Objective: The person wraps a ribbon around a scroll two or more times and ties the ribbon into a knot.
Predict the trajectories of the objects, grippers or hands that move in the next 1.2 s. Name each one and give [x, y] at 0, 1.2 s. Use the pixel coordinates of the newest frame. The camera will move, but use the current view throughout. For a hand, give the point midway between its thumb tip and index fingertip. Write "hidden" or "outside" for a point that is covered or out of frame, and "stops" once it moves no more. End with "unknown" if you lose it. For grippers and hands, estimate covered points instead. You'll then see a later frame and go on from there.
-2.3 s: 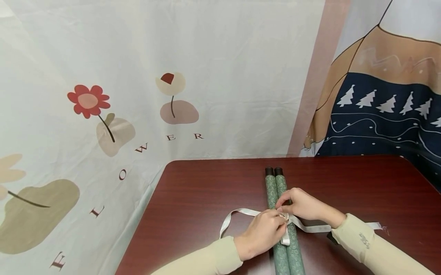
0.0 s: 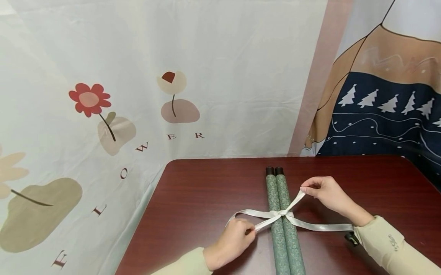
right hand: [296, 190] [314, 194]

